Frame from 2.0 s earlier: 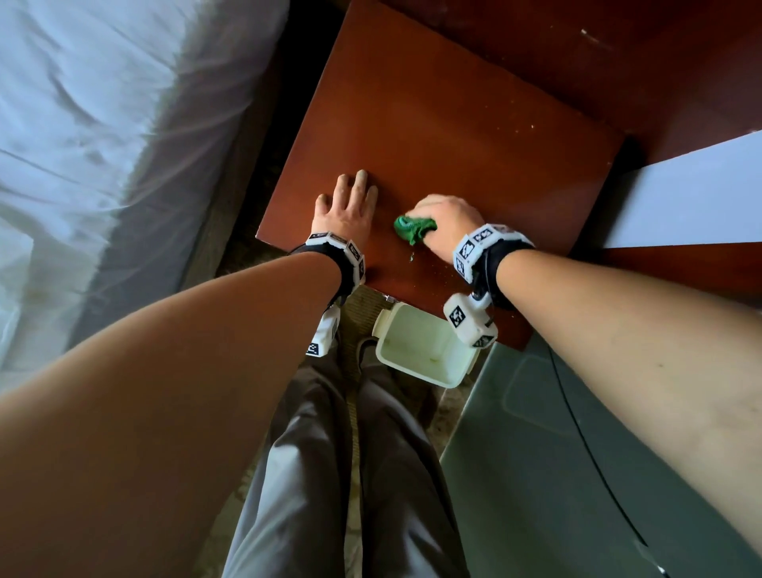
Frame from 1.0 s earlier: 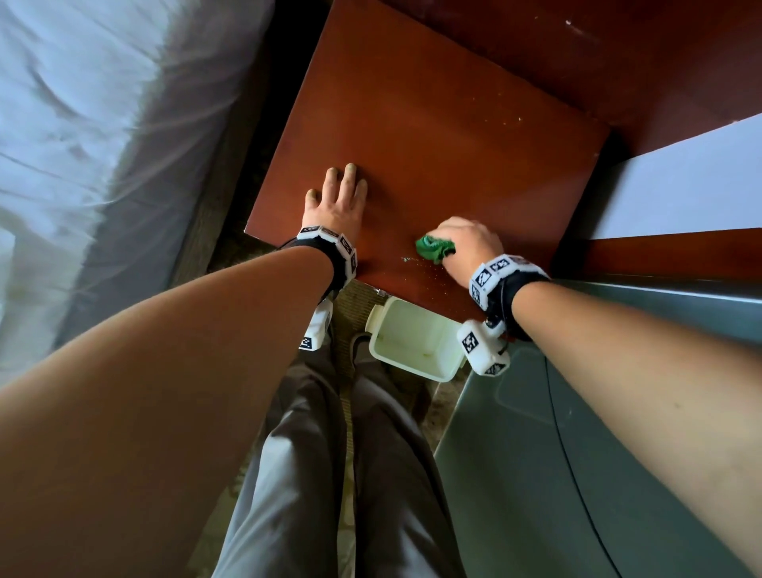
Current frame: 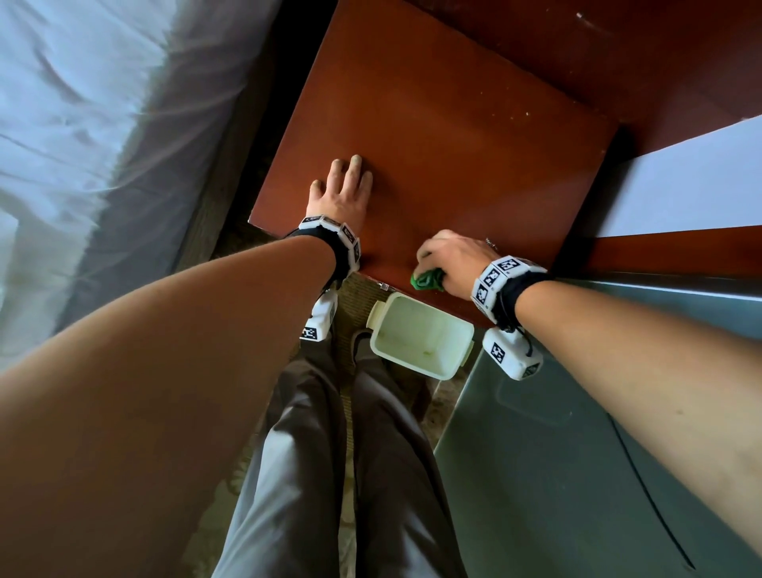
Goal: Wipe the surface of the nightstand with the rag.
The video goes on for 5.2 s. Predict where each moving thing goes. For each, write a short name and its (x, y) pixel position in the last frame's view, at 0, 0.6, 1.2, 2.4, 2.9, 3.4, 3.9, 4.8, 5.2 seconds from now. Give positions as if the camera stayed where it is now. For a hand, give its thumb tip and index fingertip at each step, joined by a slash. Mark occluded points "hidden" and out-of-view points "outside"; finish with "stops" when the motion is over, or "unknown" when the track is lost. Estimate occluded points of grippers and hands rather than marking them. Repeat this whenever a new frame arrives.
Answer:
green rag: (427, 280) (512, 201) (458, 253) (497, 243) (517, 248) (548, 235) (531, 274) (513, 289) (487, 283)
left hand: (354, 242)/(364, 170) (394, 294)/(421, 194) (393, 293)/(423, 194) (390, 287)/(425, 196) (394, 294)/(426, 195) stops
right hand: (448, 277)/(414, 271) (522, 207)/(522, 190) (469, 254)/(456, 246) (507, 255)/(499, 235) (534, 266)/(525, 239) (564, 251)/(553, 223) (543, 290)/(536, 264) (509, 300)/(522, 284) (484, 291)/(492, 277)

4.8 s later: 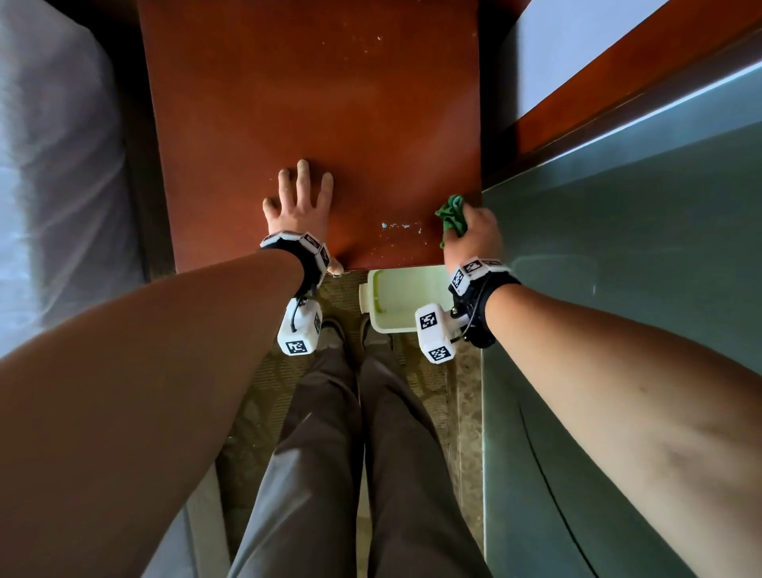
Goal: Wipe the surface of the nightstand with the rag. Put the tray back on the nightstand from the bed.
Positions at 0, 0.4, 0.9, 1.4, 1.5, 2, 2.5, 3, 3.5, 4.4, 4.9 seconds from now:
green rag: (451, 216) (422, 223) (402, 203) (415, 176) (404, 176) (378, 247) (374, 266) (403, 193) (400, 217) (412, 263) (318, 199)
left hand: (342, 276)/(324, 172) (343, 277)/(325, 172) (342, 277)/(323, 173) (341, 276)/(323, 172) (340, 277)/(322, 173) (340, 278)/(321, 173) (339, 276)/(321, 173) (334, 274)/(321, 174) (334, 271)/(321, 173) (331, 263)/(312, 197) (244, 270)/(205, 207)
right hand: (451, 228)/(459, 206) (422, 233)/(425, 215) (416, 213)/(406, 193) (429, 187)/(420, 167) (419, 186)/(410, 168) (400, 242)/(365, 238) (387, 259)/(358, 266) (419, 199)/(401, 181) (413, 222)/(397, 206) (422, 265)/(408, 255) (320, 198)/(338, 202)

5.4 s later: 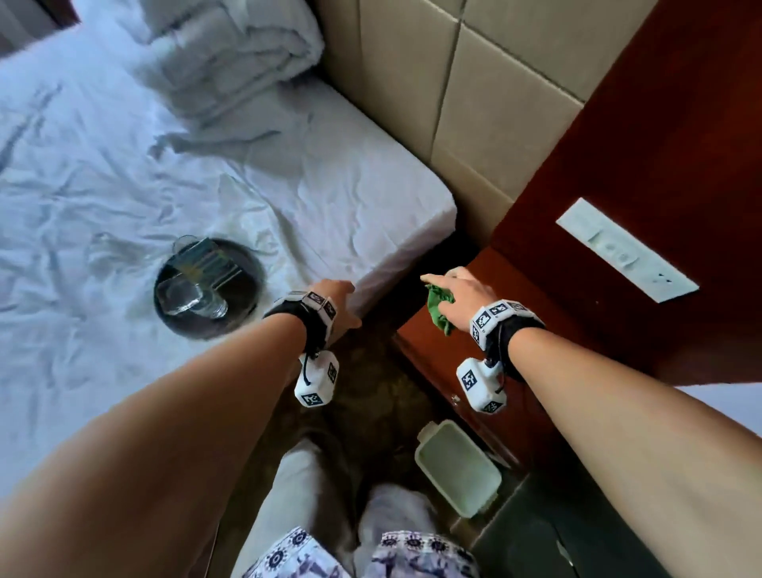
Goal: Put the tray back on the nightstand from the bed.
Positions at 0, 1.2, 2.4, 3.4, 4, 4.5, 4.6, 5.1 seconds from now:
green rag: (438, 306) (240, 268) (245, 265) (279, 214) (497, 293) (589, 369) (591, 378) (590, 397)
round metal tray with glasses, ashtray and sign: (208, 287) (211, 288) (222, 293) (253, 220) (435, 268) (522, 327) (530, 335) (538, 359)
left hand: (359, 322)/(349, 289) (158, 314)/(144, 313) (153, 315)/(141, 304) (140, 232)/(141, 201) (365, 251)/(373, 221) (481, 297)/(492, 270) (494, 305)/(503, 278) (509, 327)/(519, 308)
right hand: (450, 303)/(426, 278) (235, 261)/(230, 261) (235, 254)/(248, 247) (282, 201)/(286, 207) (500, 279)/(516, 285) (594, 350)/(598, 360) (597, 362)/(604, 369) (603, 389)/(605, 394)

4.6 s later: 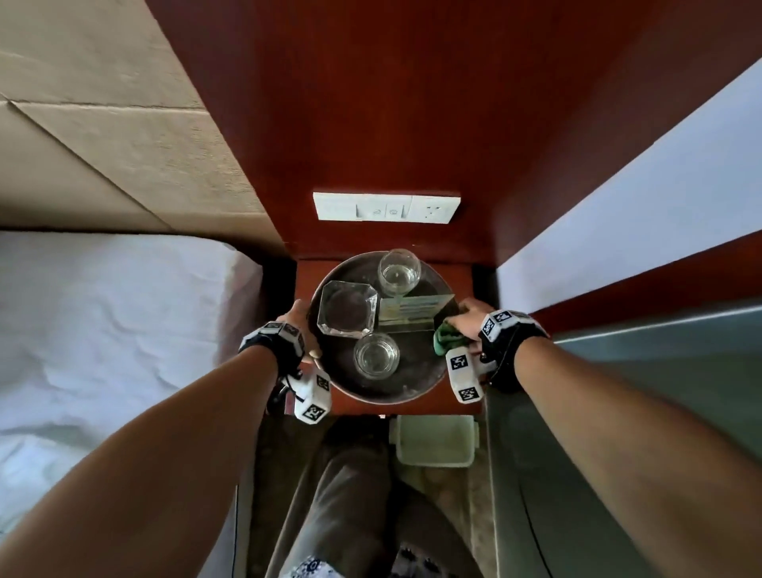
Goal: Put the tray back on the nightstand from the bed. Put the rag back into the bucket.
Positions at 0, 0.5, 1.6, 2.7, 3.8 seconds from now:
green rag: (446, 338) (463, 336) (452, 318) (435, 404) (443, 469)
round metal tray with glasses, ashtray and sign: (383, 328) (411, 325) (413, 312) (409, 292) (409, 292)
left hand: (321, 359)/(311, 322) (361, 338)/(357, 310) (365, 322)/(360, 307) (420, 397)/(424, 369) (429, 466)/(427, 452)
right hand: (440, 324)/(450, 320) (466, 321)/(471, 321) (450, 311)/(452, 308) (450, 389)/(441, 368) (459, 464)/(460, 447)

